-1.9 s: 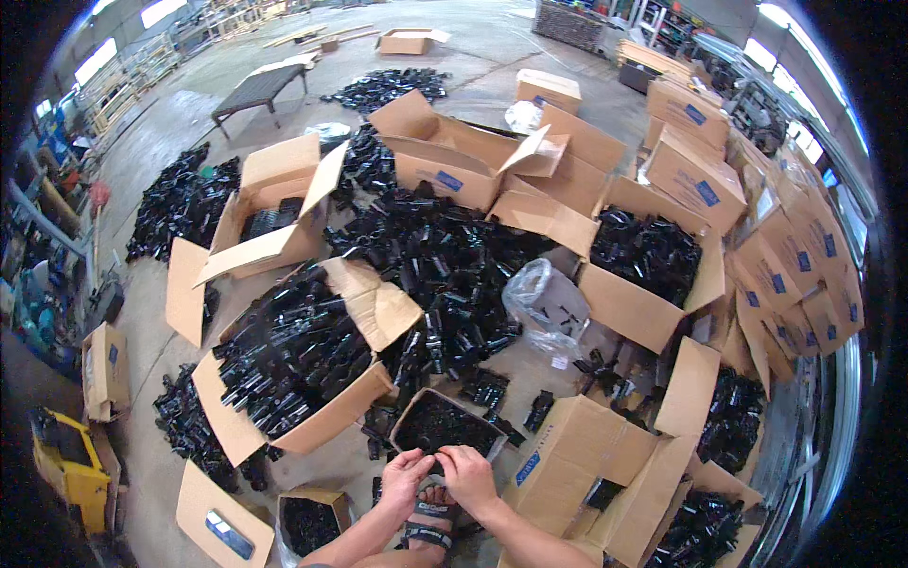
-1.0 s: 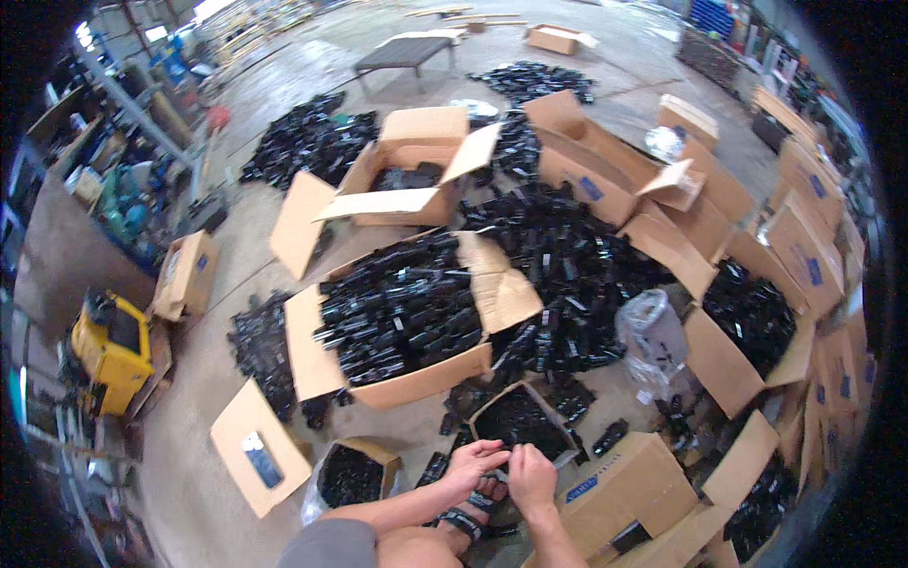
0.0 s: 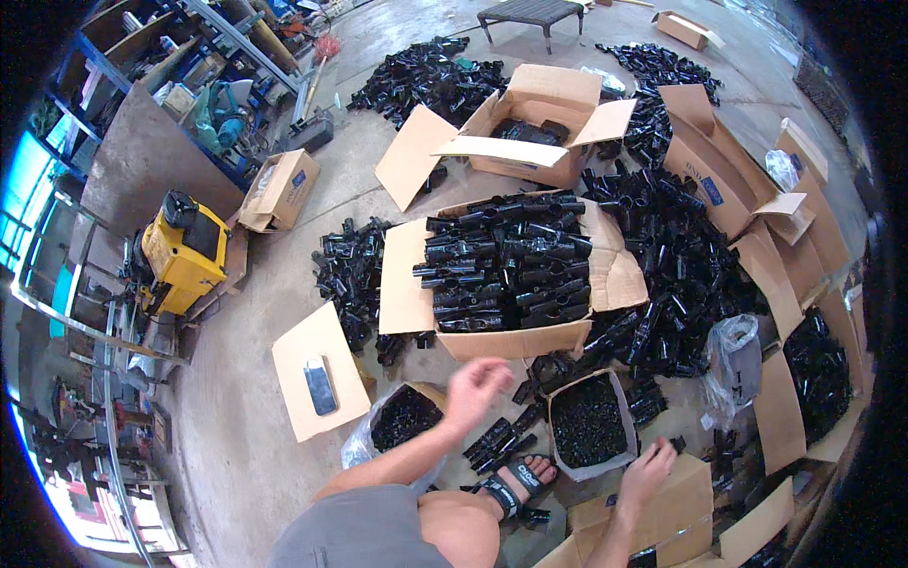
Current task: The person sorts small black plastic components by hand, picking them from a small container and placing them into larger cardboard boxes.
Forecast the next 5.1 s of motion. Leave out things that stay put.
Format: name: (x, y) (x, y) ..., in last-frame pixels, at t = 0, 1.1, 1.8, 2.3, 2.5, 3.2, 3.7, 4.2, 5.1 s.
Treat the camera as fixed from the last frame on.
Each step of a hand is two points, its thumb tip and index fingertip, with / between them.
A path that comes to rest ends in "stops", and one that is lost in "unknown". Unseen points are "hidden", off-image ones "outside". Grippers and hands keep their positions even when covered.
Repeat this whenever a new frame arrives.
black pipe joint clamp: (674, 446) (661, 431) (617, 456) (604, 456) (603, 455) (596, 459) (570, 452) (552, 417) (561, 423)
left hand: (504, 374)/(506, 367) (562, 434)/(573, 418) (602, 472)/(612, 444) (584, 475)/(590, 456) (583, 476)/(591, 453) (578, 480)/(587, 461) (561, 467)/(566, 454) (542, 434)/(546, 424) (552, 439)/(550, 430)
right hand: (650, 443)/(656, 439) (655, 435)/(673, 428) (628, 451)/(647, 430) (605, 460)/(623, 440) (600, 461)/(621, 441) (597, 463)/(617, 440) (597, 438)/(605, 423) (567, 400)/(569, 392) (570, 429)/(569, 427)

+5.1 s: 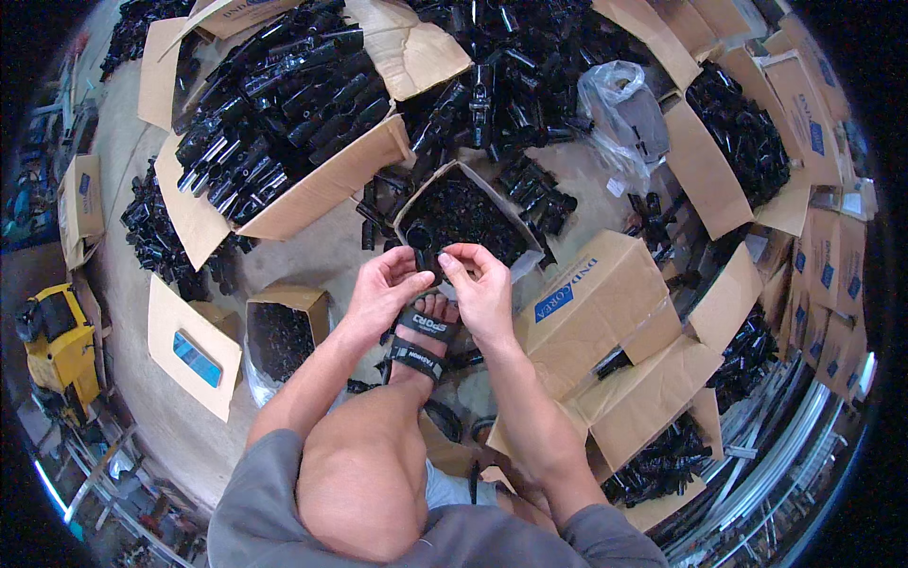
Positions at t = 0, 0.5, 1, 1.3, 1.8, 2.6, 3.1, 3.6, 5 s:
black pipe joint clamp: (424, 257) (436, 253) (428, 251) (430, 256) (430, 253) (427, 288) (422, 268) (432, 269) (432, 260)
left hand: (430, 276)/(424, 265) (428, 274)/(424, 255) (423, 261)/(428, 255) (423, 265)/(425, 258) (425, 261)/(420, 253) (433, 266)/(423, 253) (423, 262)/(418, 248) (435, 265)/(430, 251) (438, 265)/(432, 252)
right hand: (444, 256)/(445, 252) (442, 265)/(441, 257) (484, 227)/(489, 216) (479, 230)/(481, 217) (452, 256)/(457, 245) (450, 261)/(453, 253) (442, 258)/(441, 249) (444, 268)/(445, 254) (451, 254)/(454, 257)

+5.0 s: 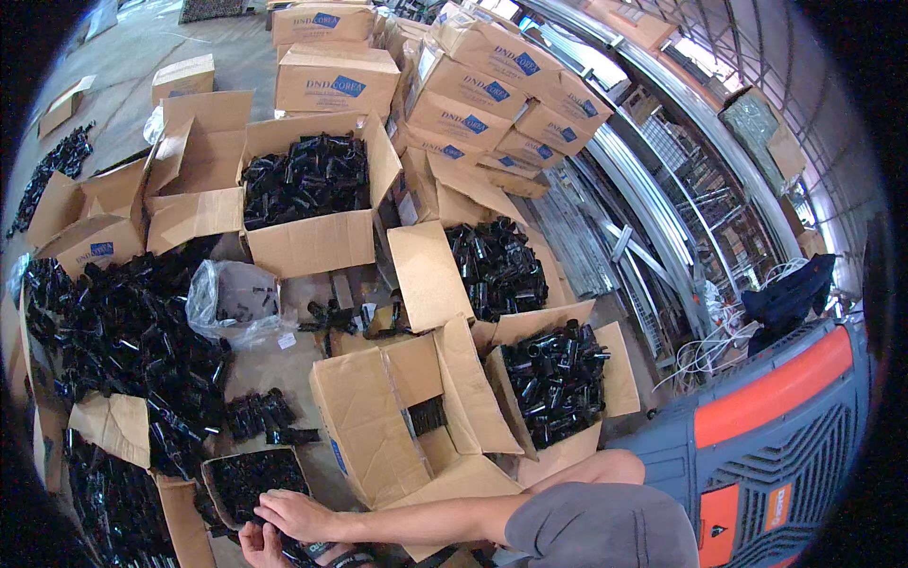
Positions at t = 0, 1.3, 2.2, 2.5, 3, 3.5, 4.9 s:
black pipe joint clamp: (278, 409) (278, 409) (278, 409) (278, 401) (285, 474) (294, 498) (298, 514)
left hand: (264, 522)/(256, 518) (276, 529)/(263, 526) (207, 562)/(201, 555) (250, 527)/(242, 517) (276, 484)/(276, 470) (295, 502)/(300, 496) (323, 522)/(312, 515)
right hand: (259, 511)/(266, 507) (265, 517)/(275, 514) (277, 407)/(287, 382) (284, 410)/(292, 394) (289, 487)/(295, 468) (299, 494)/(290, 478) (297, 506)/(285, 486)

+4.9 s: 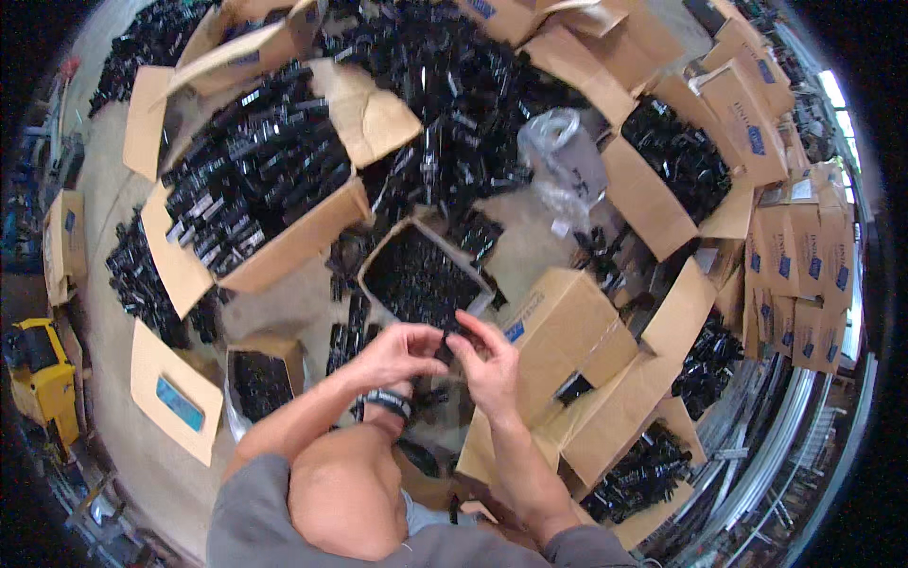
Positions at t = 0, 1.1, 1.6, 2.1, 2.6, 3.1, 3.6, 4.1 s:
black pipe joint clamp: (447, 345) (382, 327) (389, 305) (381, 305) (370, 301) (386, 315) (393, 304) (394, 304)
left hand: (449, 371)/(444, 354) (385, 336)/(387, 327) (392, 321)/(385, 319) (386, 316)/(382, 308) (379, 318)/(374, 313) (391, 328)/(391, 313) (392, 320)/(390, 302) (397, 308)/(397, 296)
right hand: (453, 339)/(463, 315) (400, 279)/(400, 266) (411, 281)/(414, 271) (402, 304)/(405, 303) (393, 304)/(395, 303) (400, 317)/(402, 315) (395, 310)/(403, 299) (400, 295)/(398, 292)

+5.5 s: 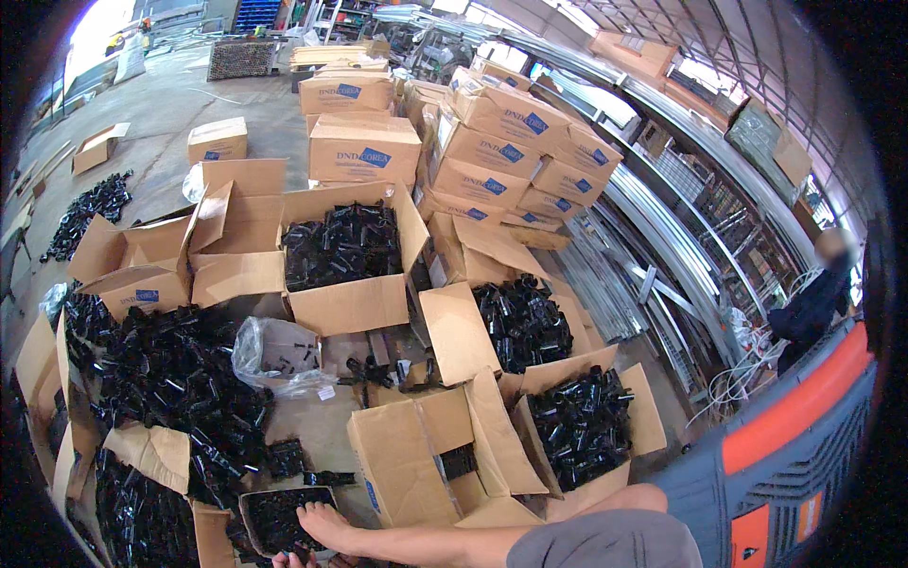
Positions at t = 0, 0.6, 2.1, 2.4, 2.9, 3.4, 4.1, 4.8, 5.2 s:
black pipe joint clamp: (299, 554) (287, 547) hidden hidden (300, 544) outside hidden hidden hidden
left hand: (290, 553)/(283, 547) (290, 550)/(284, 547) (286, 536)/(283, 530) (286, 537)/(278, 530) (299, 541)/(290, 539) outside (279, 566)/(271, 560) (309, 542)/(298, 532) (323, 543)/(312, 533)
right hand: (311, 521)/(307, 512) (292, 540)/(289, 535) (291, 532)/(295, 529) (287, 529)/(294, 525) (300, 536)/(306, 531) (313, 518)/(334, 528) (331, 473)/(320, 453) (326, 453)/(326, 447) (327, 468)/(321, 459)

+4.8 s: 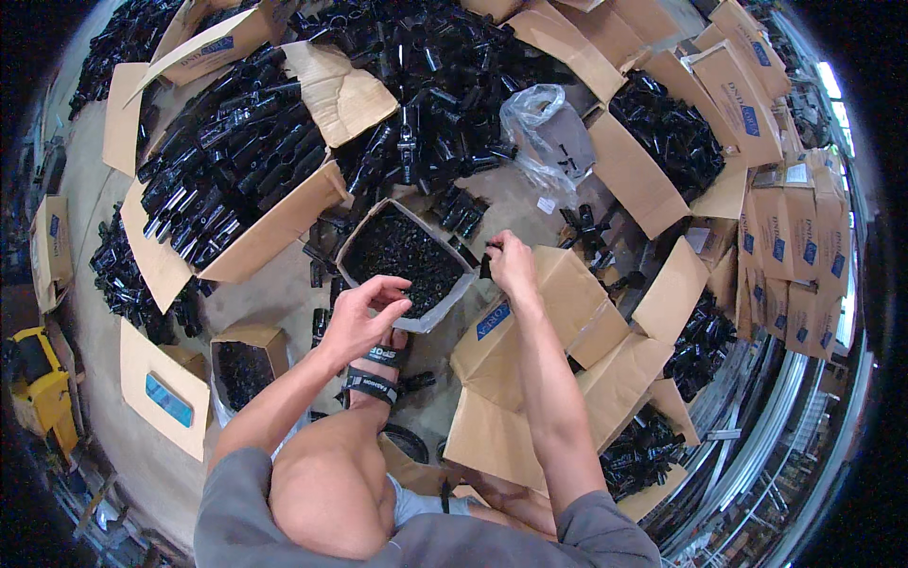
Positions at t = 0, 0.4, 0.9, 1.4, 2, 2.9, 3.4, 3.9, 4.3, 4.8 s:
black pipe joint clamp: (487, 263) (470, 249) (476, 275) (452, 306) (438, 318) (430, 331) (358, 300) (350, 283) (356, 282) (369, 288)
left hand: (406, 303)/(406, 284) (415, 316)/(415, 298) (440, 298)/(442, 267) (437, 318)/(436, 288) (435, 351)/(435, 313) (429, 367)/(432, 336) (374, 319)/(377, 309) (364, 304)/(367, 294) (370, 304)/(371, 292) (381, 316)/(373, 310)
right hand: (492, 248)/(496, 243) (472, 257)/(475, 245) (476, 267)/(472, 253) (470, 307)/(468, 280) (446, 326)/(457, 299) (442, 333)/(445, 299) (403, 269)/(402, 258) (371, 273)/(369, 260) (392, 288)/(386, 278) (387, 284)/(386, 278)

